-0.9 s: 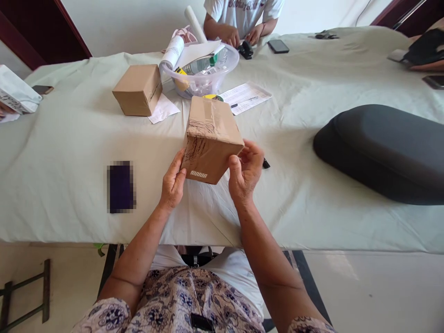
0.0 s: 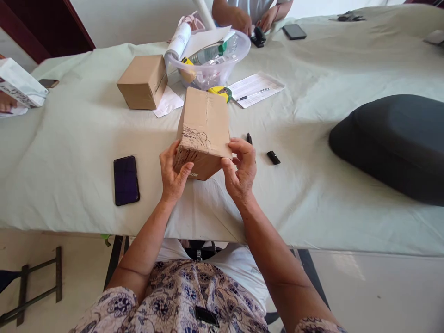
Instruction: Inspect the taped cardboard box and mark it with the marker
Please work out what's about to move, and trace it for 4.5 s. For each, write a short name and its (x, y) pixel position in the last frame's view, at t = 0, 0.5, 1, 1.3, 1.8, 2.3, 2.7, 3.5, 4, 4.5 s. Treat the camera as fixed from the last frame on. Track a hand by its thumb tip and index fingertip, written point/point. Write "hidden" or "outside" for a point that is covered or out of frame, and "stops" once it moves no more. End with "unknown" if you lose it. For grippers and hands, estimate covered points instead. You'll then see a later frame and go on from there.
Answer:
black marker: (250, 142) (250, 142) (250, 142) (250, 142) (248, 153) (247, 153) (206, 172) (199, 170) (240, 152) (248, 147)
left hand: (189, 164)/(178, 144) (180, 154)/(179, 144) (186, 153)/(187, 145) (190, 154)/(186, 143) (191, 160)/(187, 162) (190, 164)/(190, 164) (190, 163)/(189, 163) (189, 164)/(187, 165) (175, 168)/(178, 161) (119, 185)/(119, 178)
right hand: (224, 158)/(229, 146) (212, 162)/(219, 149) (224, 155)/(228, 142) (236, 144)/(227, 133) (243, 160)/(239, 154) (231, 165)/(240, 161) (203, 185)/(199, 167) (198, 171)/(192, 161) (225, 156)/(235, 143) (230, 152)/(237, 141)

